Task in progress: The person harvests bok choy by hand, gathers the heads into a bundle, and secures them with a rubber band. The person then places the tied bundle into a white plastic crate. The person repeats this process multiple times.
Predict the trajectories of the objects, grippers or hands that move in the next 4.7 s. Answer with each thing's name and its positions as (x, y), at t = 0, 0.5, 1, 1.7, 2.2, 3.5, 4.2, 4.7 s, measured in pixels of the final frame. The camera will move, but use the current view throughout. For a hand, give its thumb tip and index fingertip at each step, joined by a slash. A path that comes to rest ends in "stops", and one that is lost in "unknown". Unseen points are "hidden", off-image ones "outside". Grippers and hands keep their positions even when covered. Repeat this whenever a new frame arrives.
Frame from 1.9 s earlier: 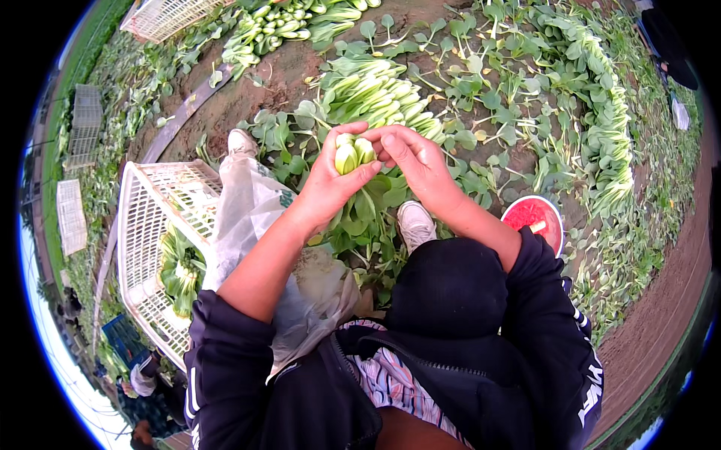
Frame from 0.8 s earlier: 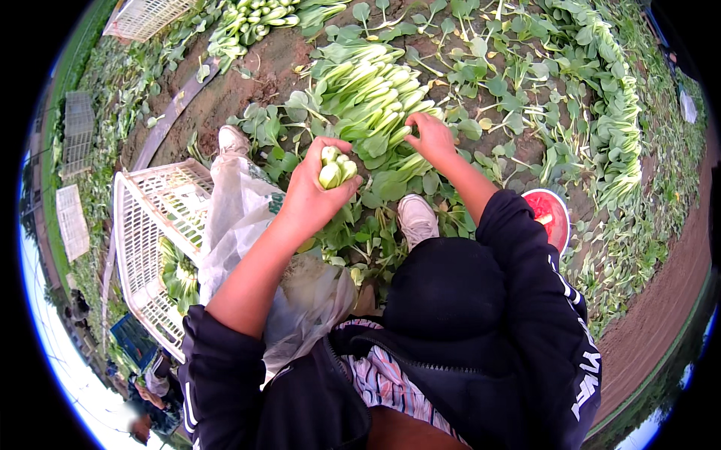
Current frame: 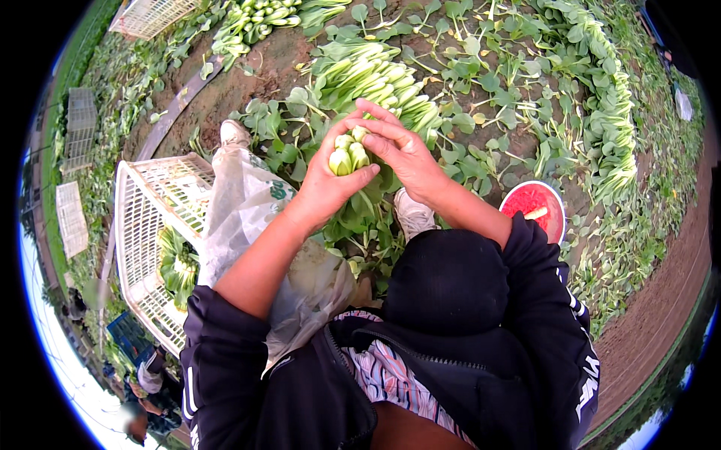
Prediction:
bundle of bok choy: (349, 159) (362, 205) (304, 288) (282, 192) (283, 141) (257, 217) (225, 233) (218, 239)
bok choy head: hidden hidden hidden (364, 252) (396, 162) (249, 266) hidden hidden
left hand: (377, 171)/(358, 117) (388, 229)/(399, 174) (333, 295)/(337, 233) (312, 197)/(297, 145) (313, 158)/(299, 93) (235, 192)/(243, 141) (243, 239)/(211, 152) (213, 251)/(213, 163)
right hand: (363, 143)/(352, 122) (391, 191)/(373, 177) (319, 280)/(285, 251) (421, 102)/(390, 84) (407, 154)/(422, 157) (272, 239)/(274, 179) (436, 154)/(436, 157) (437, 114)/(446, 111)

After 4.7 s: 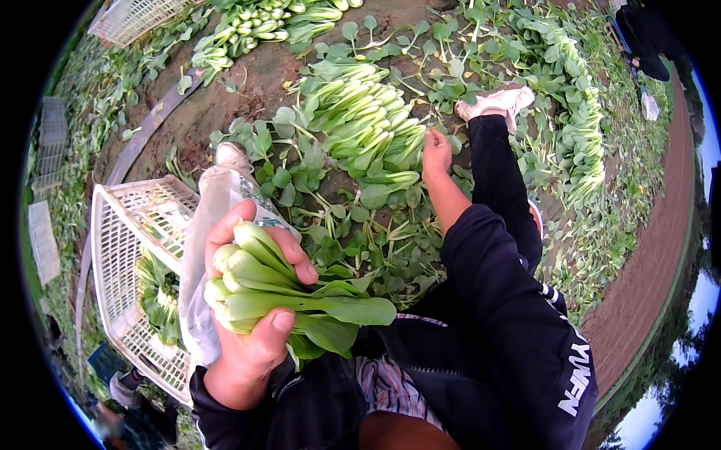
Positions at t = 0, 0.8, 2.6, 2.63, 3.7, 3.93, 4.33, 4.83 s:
bundle of bok choy: (276, 292) (271, 291) (255, 283) (255, 284) (253, 283) (264, 276) (340, 255) (357, 295)
handful of bok choy: hidden (384, 161) (375, 164) (375, 164) (373, 159) (395, 165) (412, 217) (437, 269)
left hand: (288, 311)/(243, 200) (289, 312)/(247, 199) (268, 302)/(236, 195) (270, 304)/(236, 196) (272, 302)/(236, 196) (292, 288)/(252, 189) (376, 280)/(354, 195) (381, 325)/(384, 232)
right hand: (423, 136)/(430, 133) (386, 137)/(392, 139) (372, 147)/(379, 148) (374, 149)/(380, 150) (370, 142)/(378, 140) (398, 144)/(403, 140) (391, 218)/(385, 180) (411, 265)/(398, 230)

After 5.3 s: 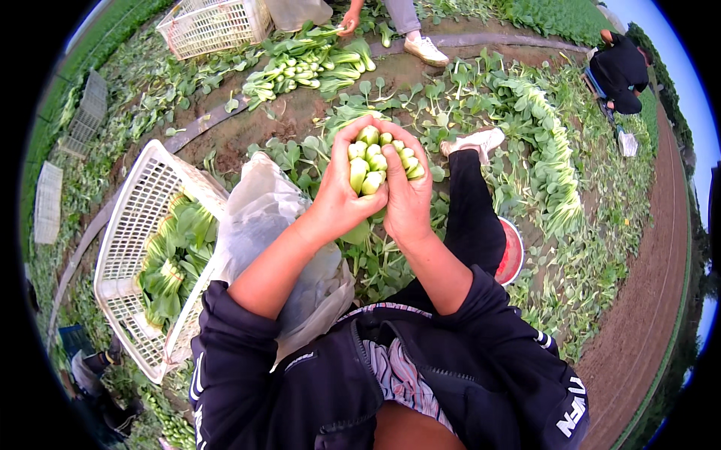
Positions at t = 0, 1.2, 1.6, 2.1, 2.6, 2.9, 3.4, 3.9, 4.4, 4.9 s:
bundle of bok choy: (367, 166) (263, 217) (237, 243) (231, 241) stops
handful of bok choy: hidden hidden hidden (366, 151) (386, 178) (390, 147) (392, 154) (388, 161) (383, 153) (383, 152)
left hand: (384, 186)/(365, 118) (283, 232)/(253, 181) (266, 252)/(216, 212) (259, 252)/(201, 216) (260, 251)/(201, 218) stops
right hand: (387, 148)/(382, 125) (255, 246)/(271, 167) (354, 144)/(349, 141) (372, 153)/(375, 144) (395, 157)/(395, 158) (382, 146)/(385, 141) (387, 154)/(389, 150) (386, 160)/(387, 149) (385, 139)/(385, 138) (375, 150)/(378, 143)

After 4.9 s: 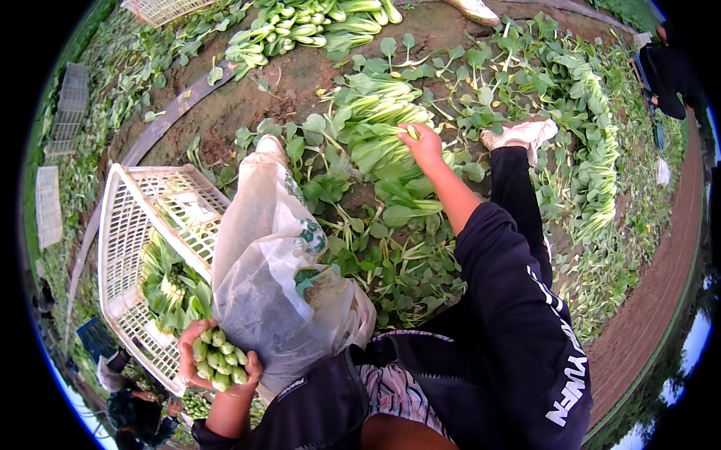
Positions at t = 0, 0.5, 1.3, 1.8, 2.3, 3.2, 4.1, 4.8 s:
bundle of bok choy: (219, 358) (220, 355) (218, 355) (217, 360) (224, 352) (230, 350) (228, 349) (240, 339)
handful of bok choy: (408, 137) (420, 146) (415, 154) (413, 115) (450, 128) (370, 187) (398, 173) (264, 337)
left hand: (255, 352)/(175, 344) (253, 350)/(177, 341) (253, 350)/(177, 339) (251, 357)/(173, 345) (259, 347)/(181, 337) (268, 342)/(191, 335) (265, 343)/(190, 337) (271, 339)/(205, 318)
right hand: (398, 135)/(401, 124) (416, 123)/(412, 120) (430, 130)/(423, 124) (406, 113)/(415, 105) (435, 116)/(436, 109) (355, 167)/(352, 154) (386, 170)/(384, 154) (247, 333)/(226, 324)

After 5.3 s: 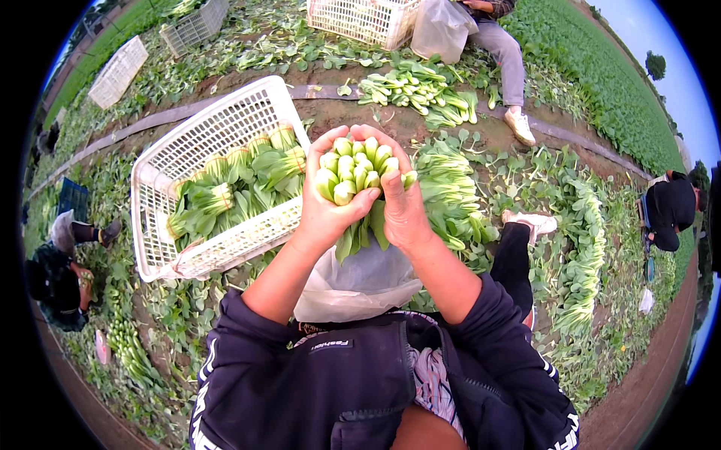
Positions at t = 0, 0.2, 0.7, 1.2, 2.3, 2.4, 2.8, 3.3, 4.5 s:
bundle of bok choy: (354, 172) (345, 181) (381, 207) (382, 199) (368, 198) (371, 199) (377, 203) (357, 198) (354, 197)
bok choy head: hidden hidden hidden hidden (430, 233) (381, 264) (373, 230) hidden hidden
left hand: (380, 195)/(342, 128) (373, 215)/(335, 129) (392, 226)/(392, 166) (378, 224)/(378, 161) (386, 237)/(371, 162) (385, 240)/(372, 161) (382, 254)/(382, 164) (363, 228)/(360, 161) (367, 227)/(355, 160)
right hand: (387, 174)/(367, 129) (361, 219)/(373, 125) (410, 229)/(434, 168) (395, 199)/(408, 154) (473, 209)/(460, 200) (415, 238)/(405, 228) (376, 234)/(391, 223) (433, 198)/(428, 200) (503, 199)/(498, 184)

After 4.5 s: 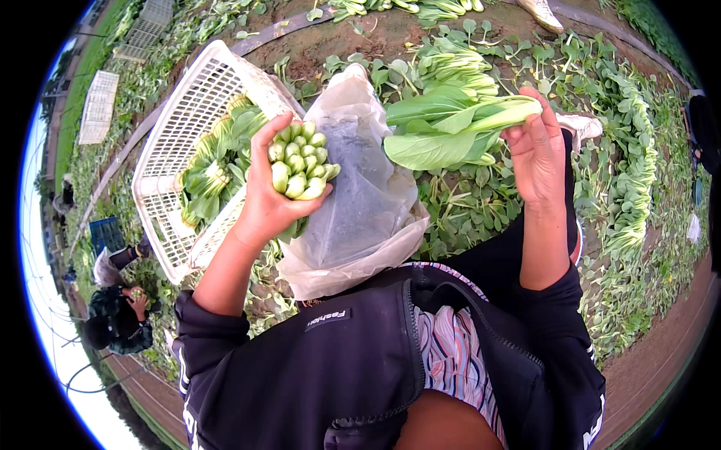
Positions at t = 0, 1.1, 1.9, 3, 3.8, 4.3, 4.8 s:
bundle of bok choy: (299, 162) (303, 174) (294, 184) (291, 178) (273, 187) (278, 185) (263, 210)
handful of bok choy: hidden hidden hidden (466, 104) (473, 91) (485, 97) (458, 87)
left hand: (328, 191)/(284, 116) (342, 197)/(280, 119) (331, 191)/(267, 122) (324, 208)/(259, 154) (306, 213)/(238, 174) (315, 210)/(251, 170) (285, 230)/(229, 190)
right hand: (519, 115)/(509, 91) (298, 227)/(306, 114) (274, 233)/(286, 121) (484, 103)/(491, 103) (479, 75)/(483, 75) (485, 85)/(486, 81) (454, 66)/(460, 75)

